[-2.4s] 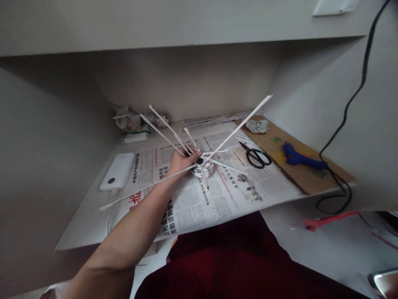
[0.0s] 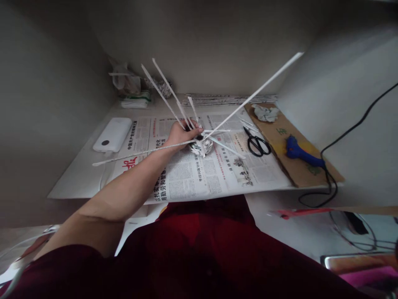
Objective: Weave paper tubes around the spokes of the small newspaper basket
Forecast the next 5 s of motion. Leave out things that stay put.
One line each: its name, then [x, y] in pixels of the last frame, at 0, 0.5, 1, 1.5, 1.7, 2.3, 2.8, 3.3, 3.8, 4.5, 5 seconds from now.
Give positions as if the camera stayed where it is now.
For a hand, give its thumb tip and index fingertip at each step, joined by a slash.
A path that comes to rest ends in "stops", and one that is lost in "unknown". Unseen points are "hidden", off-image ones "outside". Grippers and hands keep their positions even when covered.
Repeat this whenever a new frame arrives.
left hand: [205, 130]/[200, 130] [207, 130]/[202, 130] [207, 131]/[203, 130] [208, 130]/[204, 130] [208, 128]/[206, 129] [199, 137]/[204, 128] [203, 126]/[198, 135] [206, 137]/[199, 136] [206, 135]/[201, 135] [209, 137]/[203, 137] [208, 133]/[199, 133]

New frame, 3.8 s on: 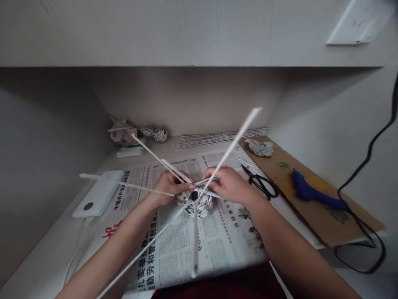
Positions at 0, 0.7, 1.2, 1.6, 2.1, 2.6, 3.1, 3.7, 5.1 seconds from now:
left hand: [197, 187]/[193, 185] [201, 190]/[195, 188] [199, 185]/[190, 184] [200, 184]/[192, 182] [194, 182]/[193, 175] [199, 185]/[196, 184] [203, 190]/[201, 188] [203, 190]/[204, 190] [201, 181]/[194, 181]
right hand: [206, 183]/[202, 182] [213, 167]/[211, 162] [199, 178]/[201, 178] [202, 179]/[206, 180] [208, 182]/[208, 183] [212, 171]/[214, 174] [215, 173]/[217, 173] [209, 170]/[212, 171] [207, 165]/[202, 167]

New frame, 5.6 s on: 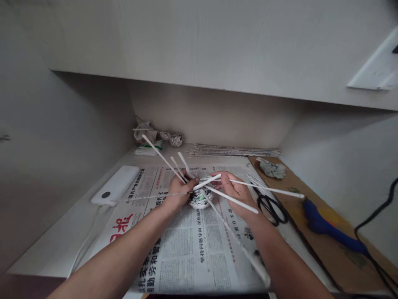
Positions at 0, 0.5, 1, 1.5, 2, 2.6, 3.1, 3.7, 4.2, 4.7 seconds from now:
small woven newspaper basket with spokes: [200, 196] [201, 197] [203, 202] [204, 203] [205, 204] [208, 205] [210, 205] [211, 209] [210, 209] [207, 206]
right hand: [222, 175]/[212, 174] [213, 188]/[203, 180] [210, 193]/[205, 190] [210, 189]/[209, 185] [211, 190]/[211, 190] [210, 188]/[210, 188] [214, 186]/[215, 189] [215, 188]/[216, 192] [217, 196]/[216, 189] [214, 193]/[212, 188]

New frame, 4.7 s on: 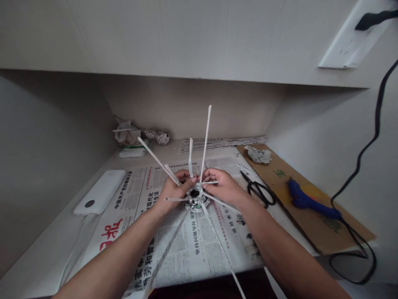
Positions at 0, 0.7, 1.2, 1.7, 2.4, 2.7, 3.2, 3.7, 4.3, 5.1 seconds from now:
left hand: [199, 180]/[197, 179] [197, 179]/[196, 175] [192, 186]/[191, 177] [195, 180]/[190, 175] [194, 176]/[189, 178] [192, 181]/[187, 182] [195, 178]/[189, 179] [198, 184]/[194, 185] stops
right hand: [203, 185]/[201, 181] [200, 188]/[202, 188] [203, 182]/[205, 183] [200, 186]/[202, 190] [198, 187]/[199, 190] [200, 185]/[201, 186] [199, 185]/[198, 185] [198, 187]/[195, 187] [199, 182]/[201, 182] [198, 187]/[202, 186]

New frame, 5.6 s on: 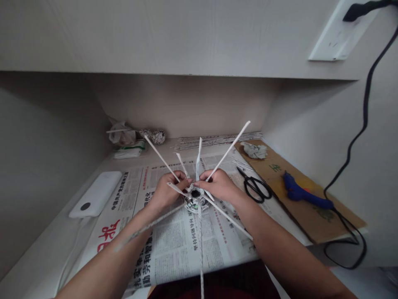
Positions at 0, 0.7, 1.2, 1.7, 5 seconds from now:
left hand: [193, 180]/[187, 184] [194, 190]/[193, 184] [196, 189]/[194, 187] [197, 187]/[196, 185] unknown
right hand: [196, 184]/[199, 186] [194, 186]/[196, 189] [198, 191]/[201, 189] [198, 189]/[197, 183] [204, 175]/[203, 177]

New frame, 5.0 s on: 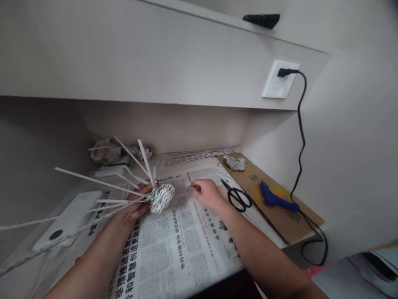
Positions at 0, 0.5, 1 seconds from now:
right hand: [191, 188]/[189, 191] [187, 190]/[185, 192] [235, 185]/[233, 182]

